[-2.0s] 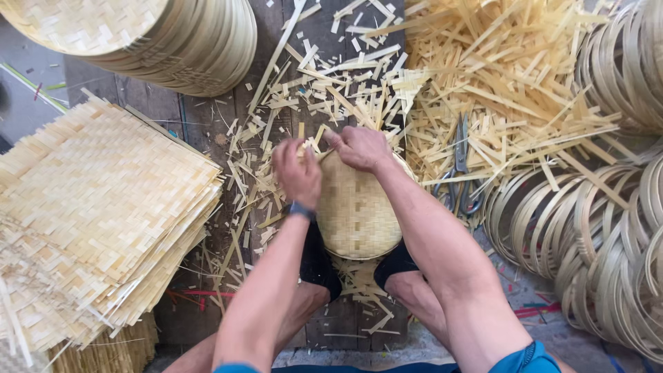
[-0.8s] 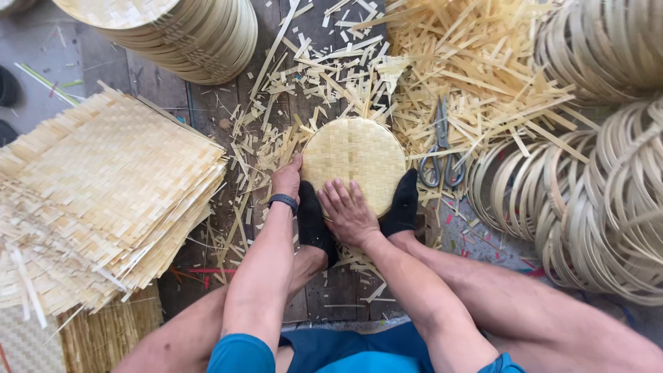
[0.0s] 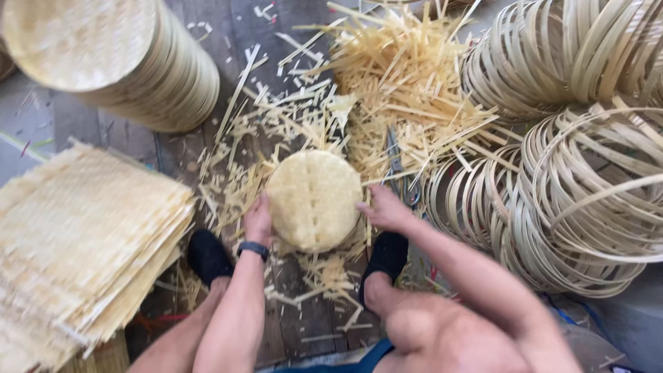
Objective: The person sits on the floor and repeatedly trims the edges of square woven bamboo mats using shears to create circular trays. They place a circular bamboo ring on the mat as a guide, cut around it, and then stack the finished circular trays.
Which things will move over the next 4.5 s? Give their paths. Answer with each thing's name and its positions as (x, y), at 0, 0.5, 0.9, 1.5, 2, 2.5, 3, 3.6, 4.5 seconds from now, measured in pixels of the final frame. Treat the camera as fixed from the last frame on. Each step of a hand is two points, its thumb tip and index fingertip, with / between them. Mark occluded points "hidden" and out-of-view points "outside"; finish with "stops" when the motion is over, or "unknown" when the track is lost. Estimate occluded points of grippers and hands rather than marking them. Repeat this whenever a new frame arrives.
round woven bamboo tray: (314, 200) (309, 182) (314, 193) (316, 178) (319, 188) (316, 186) (321, 193) (320, 197) (316, 199)
round wooden mold: hidden (307, 176) (314, 193) (314, 178) (320, 186) (316, 184) (322, 192) (322, 196) (317, 199)
metal shears: (398, 166) (398, 166) (398, 166) (398, 166) (387, 155) (404, 195) (378, 179) (384, 171) (359, 169)
left hand: (264, 193)/(266, 194) (223, 177)/(242, 170) (279, 192)/(263, 190) (254, 179)/(242, 173) (330, 174)/(287, 180) (341, 191)/(282, 167) (339, 213)/(297, 164) (327, 228)/(309, 164) (342, 215)/(319, 171)
right hand: (353, 203)/(358, 184) (380, 156)/(366, 158) (376, 163)/(382, 155) (313, 216)/(311, 158) (384, 179)/(397, 172) (402, 216)/(409, 215) (385, 189)/(399, 188) (394, 182)/(405, 173) (378, 173)/(388, 170)

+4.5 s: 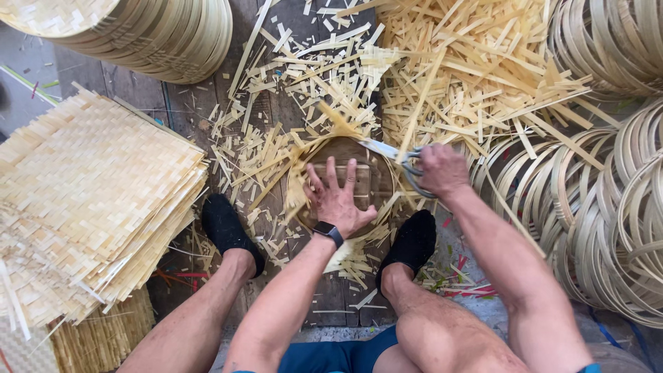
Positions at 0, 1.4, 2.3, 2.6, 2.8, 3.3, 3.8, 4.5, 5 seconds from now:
round woven bamboo tray: (345, 186) (332, 194) (338, 198) (339, 195) (338, 196) (336, 198) stops
round wooden mold: (346, 186) (333, 194) (339, 197) (340, 196) (339, 196) (337, 197) (336, 197) (340, 201) (338, 204)
metal shears: (400, 157) (389, 163) (386, 158) (392, 158) (395, 162) (399, 163) (415, 170) (389, 168) (391, 165)
left hand: (374, 212)/(352, 158) (364, 190)/(304, 174) (363, 223)/(333, 164) (364, 213)/(310, 169) (359, 222)/(316, 166) (358, 221)/(320, 164) (361, 221)/(334, 163) (357, 229)/(325, 165) (342, 240)/(345, 171)
right hand: (421, 163)/(433, 160) (405, 172)/(416, 164) (404, 165)/(414, 154) (409, 169)/(421, 153) (418, 162)/(423, 156) (417, 163)/(425, 158) (412, 164)/(424, 157) (401, 169)/(413, 155) (401, 168)/(412, 158)

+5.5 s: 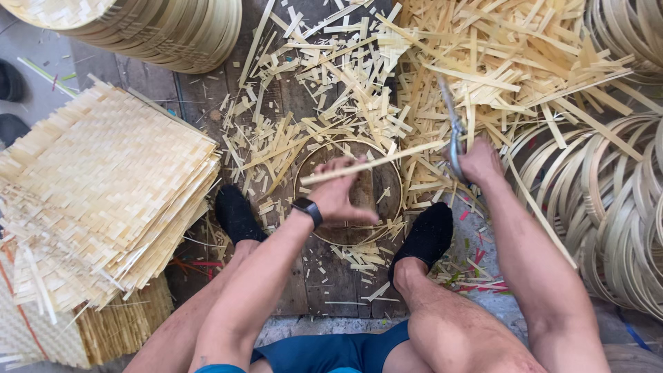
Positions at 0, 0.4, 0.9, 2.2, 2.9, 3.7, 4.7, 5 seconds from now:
round woven bamboo tray: (348, 192) (354, 185) (352, 188) (350, 191) (361, 161) (339, 137) (274, 138) (283, 153)
round wooden mold: (349, 193) (352, 189) (352, 189) (350, 195) (360, 163) (365, 143) (400, 164) (374, 169)
left hand: (369, 219)/(359, 151) (363, 115)/(360, 101) (376, 145)/(375, 140) (300, 189)/(297, 192) (339, 210)/(334, 209) (330, 195)/(315, 183) (193, 122)/(222, 132) (197, 128)/(224, 136)
right hand: (445, 153)/(461, 159) (406, 177)/(410, 173) (399, 178)/(404, 178) (398, 188)/(404, 187) (409, 179)/(414, 181) (369, 158)/(415, 126) (447, 168)/(411, 151) (425, 164)/(397, 161)

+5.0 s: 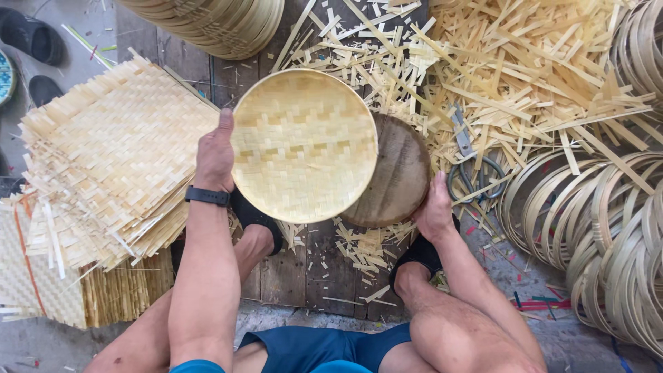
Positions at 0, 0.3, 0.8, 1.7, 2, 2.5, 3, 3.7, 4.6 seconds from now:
round woven bamboo tray: (304, 146) (358, 183) (368, 181) (389, 130) outside outside outside stops
square woven bamboo mat: (126, 138) (126, 138) (126, 138) (126, 138) (126, 138) (126, 138) (126, 138) (121, 142) (285, 139)
left hand: (226, 112)/(249, 123) (303, 128)/(316, 136) (325, 128)/(330, 135) (338, 179)/(355, 167) outside outside (204, 101)/(173, 60) (184, 176)/(174, 177) (292, 184)/(290, 179)
right hand: (441, 175)/(413, 168) (444, 160)/(478, 130) (569, 120)/(591, 105) (438, 206)/(439, 200) (437, 204)/(438, 200) (435, 201)/(436, 197) (435, 204)/(436, 199) (435, 206)/(437, 201) (451, 188)/(445, 182)

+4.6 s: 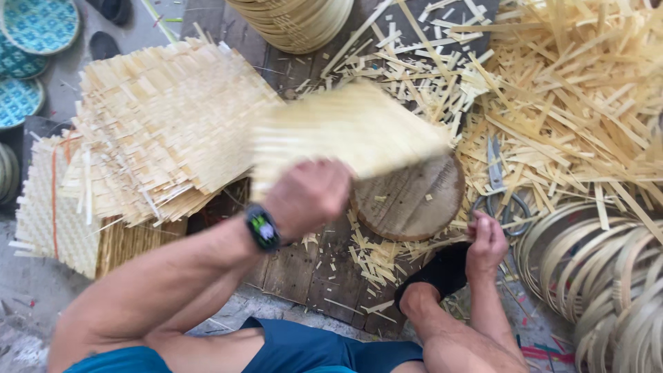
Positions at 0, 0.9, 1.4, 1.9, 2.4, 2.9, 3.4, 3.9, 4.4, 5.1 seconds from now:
square woven bamboo mat: (347, 135) (406, 174) (392, 155) (416, 165) stops
thin bamboo ring: hidden hidden hidden outside (659, 350) (485, 200) (454, 170) (425, 162) (408, 166) (411, 171)
left hand: (335, 181)/(333, 176) (354, 174)/(347, 174) (345, 162)/(332, 151) (361, 140)/(343, 123) (582, 238)/(595, 191) (367, 123)/(372, 153) (344, 124)/(349, 153) (356, 145)/(358, 133) (353, 159)/(350, 150) (356, 162)/(350, 156)
right hand: (477, 220)/(472, 213) (459, 204)/(467, 203) (559, 221)/(576, 219) outside outside (655, 192)/(628, 166) (614, 203)/(591, 173) (503, 181)/(508, 167) (469, 175)/(476, 163) (473, 179)/(480, 172)

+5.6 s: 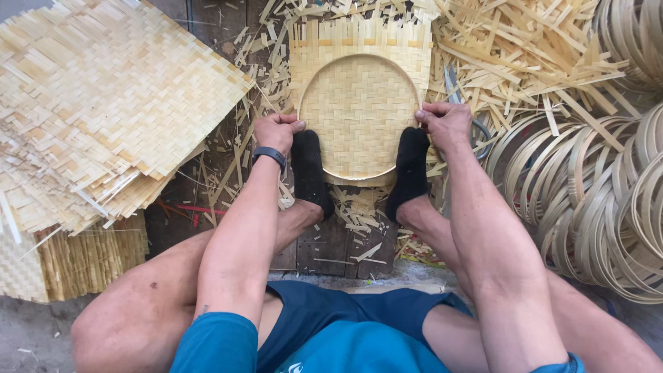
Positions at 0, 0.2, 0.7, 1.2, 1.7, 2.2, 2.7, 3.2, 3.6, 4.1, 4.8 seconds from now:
square woven bamboo mat: (359, 106) (359, 106) (372, 88) (365, 106) (359, 116) (358, 127) (360, 128) (356, 135) (353, 111) (358, 132) (374, 96)
thin bamboo ring: (359, 117) (360, 118) (368, 109) (365, 119) (358, 124) (357, 131) (360, 128) (359, 131) (352, 112) (358, 133) (373, 105)
left hand: (303, 123)/(296, 117) (301, 121)/(296, 114) (352, 44)/(349, 45) (357, 46)/(352, 59) (353, 54)/(342, 71) (352, 61)/(339, 78) (305, 62)/(300, 61) (306, 101)/(308, 110) (286, 109)/(281, 115) (296, 132)/(293, 136) (288, 83)/(306, 88)
right hand: (416, 113)/(420, 105) (412, 115)/(420, 103) (340, 170)/(335, 128) (371, 54)/(374, 53) (395, 56)/(394, 82) (398, 65)/(402, 88) (315, 62)/(336, 79) (311, 80)/(338, 82) (472, 42)/(488, 47) (438, 173)/(446, 159) (453, 94)/(438, 91)

